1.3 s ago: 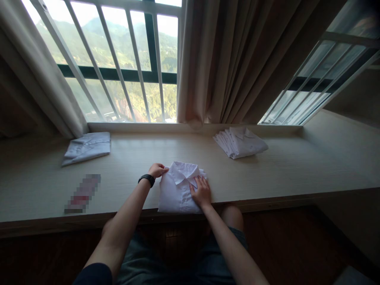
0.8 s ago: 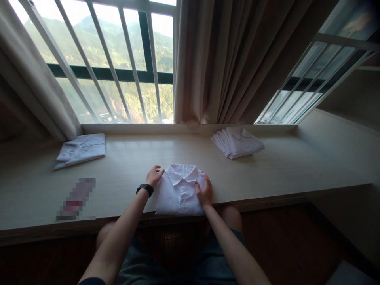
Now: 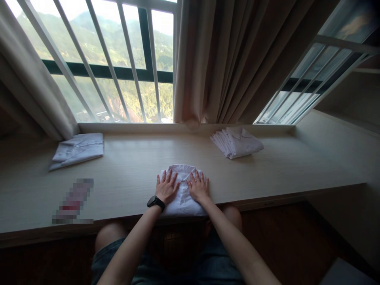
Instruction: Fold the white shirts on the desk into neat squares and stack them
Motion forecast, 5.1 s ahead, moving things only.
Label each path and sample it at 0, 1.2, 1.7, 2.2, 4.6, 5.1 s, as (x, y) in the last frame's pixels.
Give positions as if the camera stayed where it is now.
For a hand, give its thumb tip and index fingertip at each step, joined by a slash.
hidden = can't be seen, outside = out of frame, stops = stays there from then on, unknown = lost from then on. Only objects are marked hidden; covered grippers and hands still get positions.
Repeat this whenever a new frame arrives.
white collared shirt: (182, 191) (182, 188) (183, 188) (183, 187) (202, 203) (224, 165)
left hand: (179, 183)/(178, 173) (159, 194)/(157, 186) (155, 199)/(155, 195) (160, 196)/(160, 191) (186, 205)/(190, 200) (189, 199)/(190, 188)
right hand: (188, 181)/(191, 172) (204, 191)/(206, 186) (212, 207)/(212, 200) (203, 181)/(205, 176) unknown

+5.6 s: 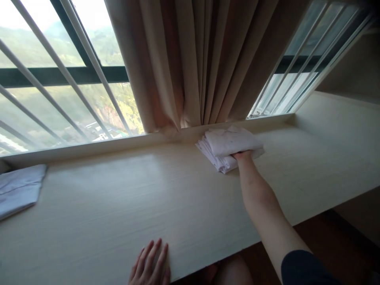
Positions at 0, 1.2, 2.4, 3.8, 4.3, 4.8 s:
white collared shirt: (18, 190) (18, 190) (22, 197) (86, 183) (156, 268) (127, 245)
left hand: (162, 267)/(168, 245) (164, 278)/(166, 251) outside outside unknown
right hand: (241, 137)/(235, 134) (208, 169)/(207, 158) (187, 188)/(186, 180) (170, 204)/(170, 200) outside/(99, 248) unknown

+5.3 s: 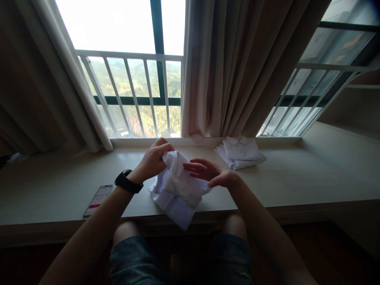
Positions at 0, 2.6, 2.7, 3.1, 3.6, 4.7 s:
white collared shirt: (178, 190) (181, 106) (183, 120) (178, 171) (177, 180) (177, 185)
left hand: (173, 155)/(174, 156) (119, 64)/(118, 72) unknown
right hand: (210, 188)/(188, 163) (241, 81)/(244, 86) (234, 109)/(236, 112) (217, 186)/(213, 187) (219, 209)/(214, 207) (192, 220)/(193, 214)

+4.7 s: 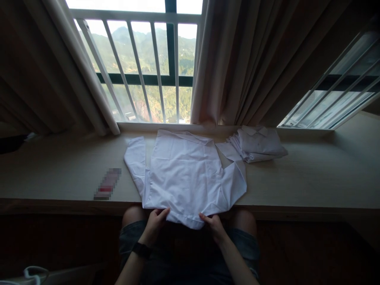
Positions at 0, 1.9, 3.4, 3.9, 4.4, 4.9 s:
left hand: (170, 209)/(169, 210) (189, 188)/(191, 179) (188, 185)/(189, 178) (184, 186)/(188, 177) stops

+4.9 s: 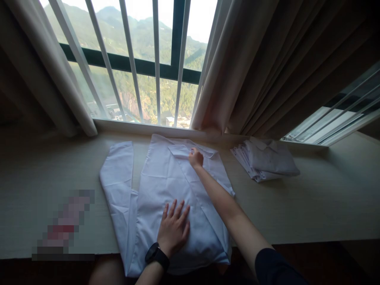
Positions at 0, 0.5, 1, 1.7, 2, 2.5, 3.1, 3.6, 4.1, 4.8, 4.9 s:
white collared shirt: (181, 199) (183, 196) (186, 195) (186, 198) (187, 199) (190, 195) (189, 196) (189, 197) (189, 199) stops
left hand: (186, 222)/(192, 206) (186, 222)/(193, 205) (187, 221)/(193, 204) (189, 220)/(191, 205) (188, 176)/(183, 169) (186, 149)/(182, 149) (173, 148)/(168, 146) (187, 160)/(177, 150) (230, 234)/(225, 231) (236, 276)/(227, 250) (238, 283)/(229, 253)
right hand: (192, 153)/(192, 149) (210, 140)/(210, 138) (192, 156)/(189, 152) (231, 202)/(232, 191) (231, 201)/(233, 191) (229, 199)/(231, 189) (229, 199)/(235, 188) (230, 199)/(235, 189) (232, 202)/(234, 191) (231, 204)/(230, 195) (230, 204)/(230, 195)

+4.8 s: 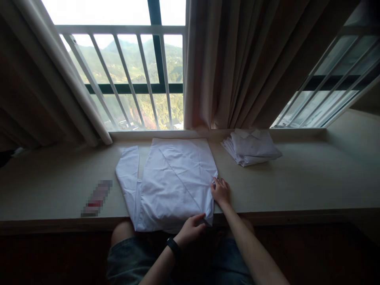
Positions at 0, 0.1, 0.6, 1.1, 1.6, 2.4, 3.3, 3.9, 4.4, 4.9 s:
white collared shirt: (178, 182) (177, 182) (178, 183) (177, 183) (179, 183) (187, 185) (185, 184) (181, 190) (180, 192) (182, 193)
left hand: (207, 226)/(207, 214) (208, 230)/(208, 216) (140, 213)/(141, 207) (138, 214)/(130, 205) (137, 200)/(131, 191) (121, 187)/(117, 178) (124, 161)/(125, 168) (146, 177)/(146, 175) (140, 210)/(143, 201) (161, 231)/(161, 217)
right hand: (213, 184)/(214, 177) (213, 184)/(214, 178) (213, 183)/(216, 175) (196, 202)/(196, 191) (199, 204)/(198, 193) (211, 208)/(210, 197) (187, 181)/(188, 178) (157, 161)/(153, 162) (176, 131)/(174, 127) (185, 135)/(185, 129)

